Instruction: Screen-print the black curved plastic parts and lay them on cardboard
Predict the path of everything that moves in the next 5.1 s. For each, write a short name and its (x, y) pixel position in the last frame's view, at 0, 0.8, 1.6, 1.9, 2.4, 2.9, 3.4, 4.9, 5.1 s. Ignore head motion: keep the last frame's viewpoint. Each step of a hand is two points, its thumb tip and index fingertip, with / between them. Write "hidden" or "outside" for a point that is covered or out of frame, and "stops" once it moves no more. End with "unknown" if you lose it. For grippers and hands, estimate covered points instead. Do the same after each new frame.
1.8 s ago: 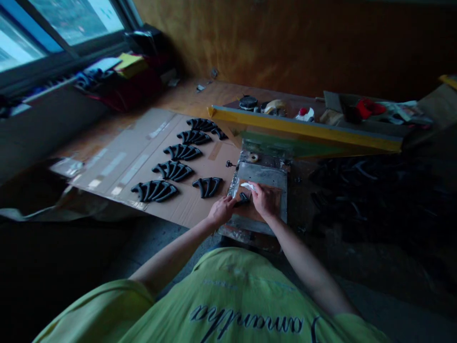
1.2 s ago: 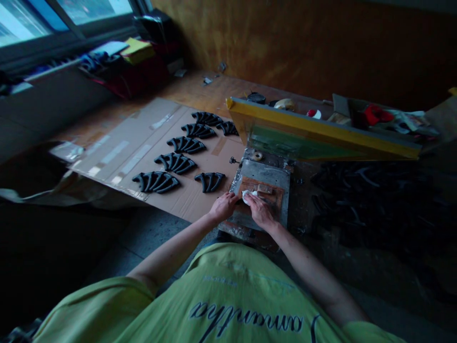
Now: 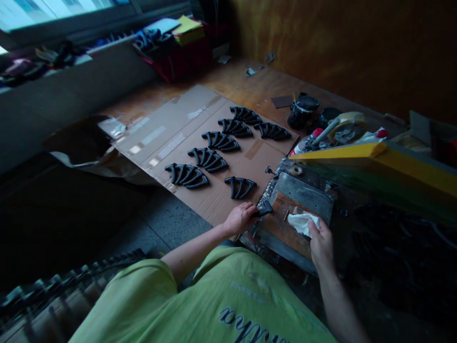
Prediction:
white wiping cloth: (302, 223) (290, 219) (290, 224) (289, 224) (287, 207) (279, 219) (290, 217) (297, 228) (296, 224)
black curved plastic part: (263, 209) (217, 192) (220, 187) (221, 193) stops
black curved plastic part: (232, 186) (232, 186) (232, 186) (231, 183) (272, 217) (267, 221) (273, 219) (237, 211) (237, 211)
left hand: (259, 219)/(257, 215) (219, 201)/(217, 199) (233, 194)/(231, 192) (248, 197)/(246, 193) (261, 220)/(264, 220) (263, 224)/(263, 222) (263, 224)/(263, 222) unknown
right hand: (309, 219)/(303, 214) (295, 214)/(292, 212) (296, 220)/(293, 217) (296, 220)/(293, 217) (292, 213)/(287, 204) (282, 231)/(271, 216) (298, 222)/(290, 213) (306, 226)/(302, 222) (306, 222)/(302, 218)

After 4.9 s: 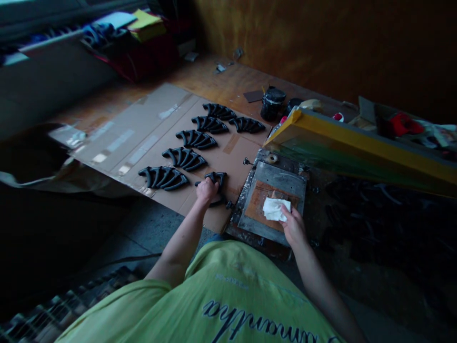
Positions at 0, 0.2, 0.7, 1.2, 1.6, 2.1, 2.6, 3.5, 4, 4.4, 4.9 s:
white wiping cloth: (275, 209) (274, 205) (255, 200) (261, 208) (268, 208) (267, 209) (273, 202) (259, 209) (274, 217) (258, 200) (263, 222)
black curved plastic part: hidden (215, 174) (251, 208) (249, 208) (252, 206) (232, 188) stops
black curved plastic part: (221, 180) (221, 180) (221, 180) (221, 180) (221, 180) (221, 180) (240, 184) (250, 208) stops
right hand: (281, 205)/(279, 203) (281, 202)/(279, 200) (262, 205)/(254, 197) (264, 216)/(253, 209) (274, 205)/(270, 201) (271, 204)/(270, 201) (276, 201)/(277, 198) (262, 217)/(251, 205) (279, 214)/(271, 207) (261, 204)/(251, 199) (270, 222)/(261, 221)

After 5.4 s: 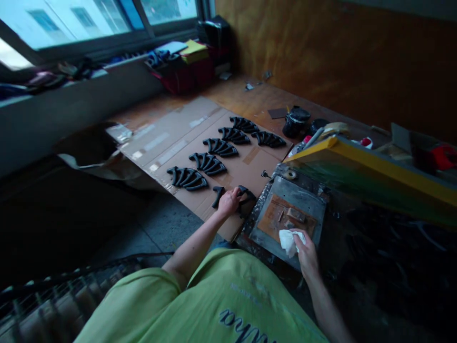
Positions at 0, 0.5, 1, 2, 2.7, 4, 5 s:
white wiping cloth: (290, 241) (276, 234) (272, 231) (298, 241) (368, 210) hidden hidden
yellow-edged printing screen frame: (371, 181) (371, 181) (371, 181) (371, 181) (317, 170) (335, 165) (337, 194)
black curved plastic part: (218, 194) (218, 194) (218, 194) (219, 193) (303, 230) (285, 220) (289, 216)
black curved plastic part: hidden hidden hidden (232, 202) (336, 245) hidden hidden
black curved plastic part: (248, 194) (248, 194) (247, 194) (239, 205) (356, 258) hidden hidden
black curved plastic part: (241, 191) (242, 191) (243, 189) (226, 196) (323, 235) hidden hidden
left hand: (240, 197)/(240, 193) (250, 201)/(244, 199) (246, 202)/(244, 199) (226, 209)/(224, 206) (312, 251)/(312, 241) (275, 189)/(270, 188) (293, 156)/(294, 169)
right hand: (294, 233)/(292, 231) (279, 227)/(278, 225) (275, 224)/(273, 222) (303, 236)/(299, 234) (378, 203)/(375, 198) (292, 224)/(286, 219) (283, 232)/(280, 223)

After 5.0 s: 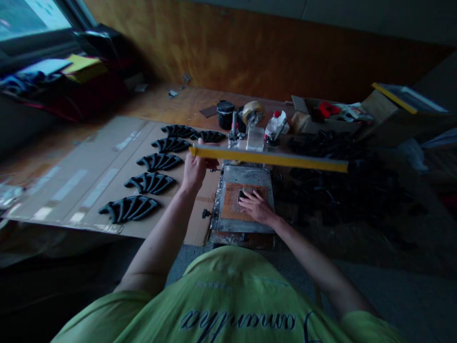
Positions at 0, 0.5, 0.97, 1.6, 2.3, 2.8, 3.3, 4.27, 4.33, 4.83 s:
yellow-edged printing screen frame: (261, 159) (246, 198) (244, 197) (243, 199) (267, 135) stops
wooden squeegee: hidden (249, 176) (247, 194) (250, 200) hidden hidden hidden hidden hidden hidden
black curved plastic part: (244, 194) hidden hidden hidden (248, 197) (247, 197) (236, 193) (213, 195) (212, 195) (200, 196)
black curved plastic part: hidden hidden hidden hidden hidden hidden (254, 203) (259, 203) (259, 203) (244, 197)
left hand: (203, 141)/(216, 152) (221, 200)/(217, 191) (219, 200)/(217, 193) (220, 198)/(218, 193) (208, 148)/(217, 149) (248, 202)/(249, 209) (236, 194)/(236, 201) (221, 152)/(223, 153) (223, 151)/(224, 153) (202, 129)/(213, 135)
right hand: (243, 210)/(239, 204) (251, 181)/(249, 171) (250, 199)/(247, 200) (248, 204)/(244, 202) (254, 200)/(256, 195) (255, 199)/(256, 198) (259, 206)/(252, 206) (271, 195)/(265, 190) (269, 197)/(266, 192) (246, 201)/(240, 197)

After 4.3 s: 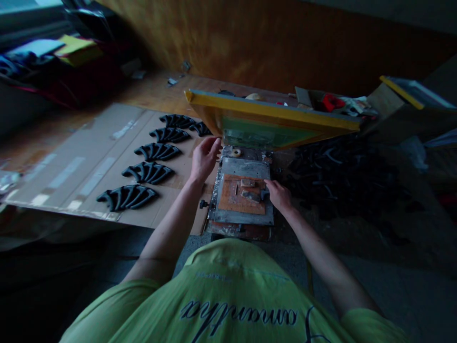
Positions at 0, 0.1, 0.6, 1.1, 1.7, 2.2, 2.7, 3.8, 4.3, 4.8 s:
yellow-edged printing screen frame: (264, 121) (264, 121) (266, 120) (246, 188) (242, 189) (244, 190) (270, 120) (269, 124) (269, 124) (246, 188)
wooden squeegee: hidden hidden hidden (248, 156) (250, 193) (245, 171) hidden hidden hidden (248, 159)
black curved plastic part: (212, 184) (211, 184) (197, 184) stops
black curved plastic part: hidden hidden hidden hidden hidden hidden hidden (303, 198) (241, 189) hidden
black curved plastic part: (257, 195) (257, 195) (243, 188) hidden hidden hidden (246, 190) hidden hidden (185, 183)
left hand: (219, 140)/(221, 142) (221, 139)/(223, 142) (199, 114)/(211, 122) (209, 175)/(215, 177) (217, 189)/(216, 186) (216, 188)/(215, 182) (201, 121)/(214, 126) unknown
right hand: (269, 188)/(264, 182) (268, 189)/(265, 184) (244, 192)/(238, 189) unknown

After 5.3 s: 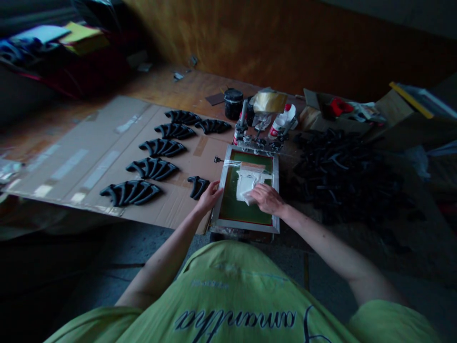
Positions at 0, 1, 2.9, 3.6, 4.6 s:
yellow-edged printing screen frame: (248, 190) (284, 133) (256, 188) (248, 189) (281, 130)
wooden squeegee: (253, 194) hidden (257, 154) (255, 196) hidden
black curved plastic part: hidden (251, 191) (189, 185) stops
left hand: (224, 189)/(221, 183) (214, 128)/(226, 130) (218, 171)/(224, 172) (223, 191)/(220, 184) (214, 125)/(226, 128)
right hand: (255, 196)/(250, 197) (267, 180)/(272, 181) (284, 170)/(282, 166) (256, 198)/(253, 200) (264, 186)/(269, 187)

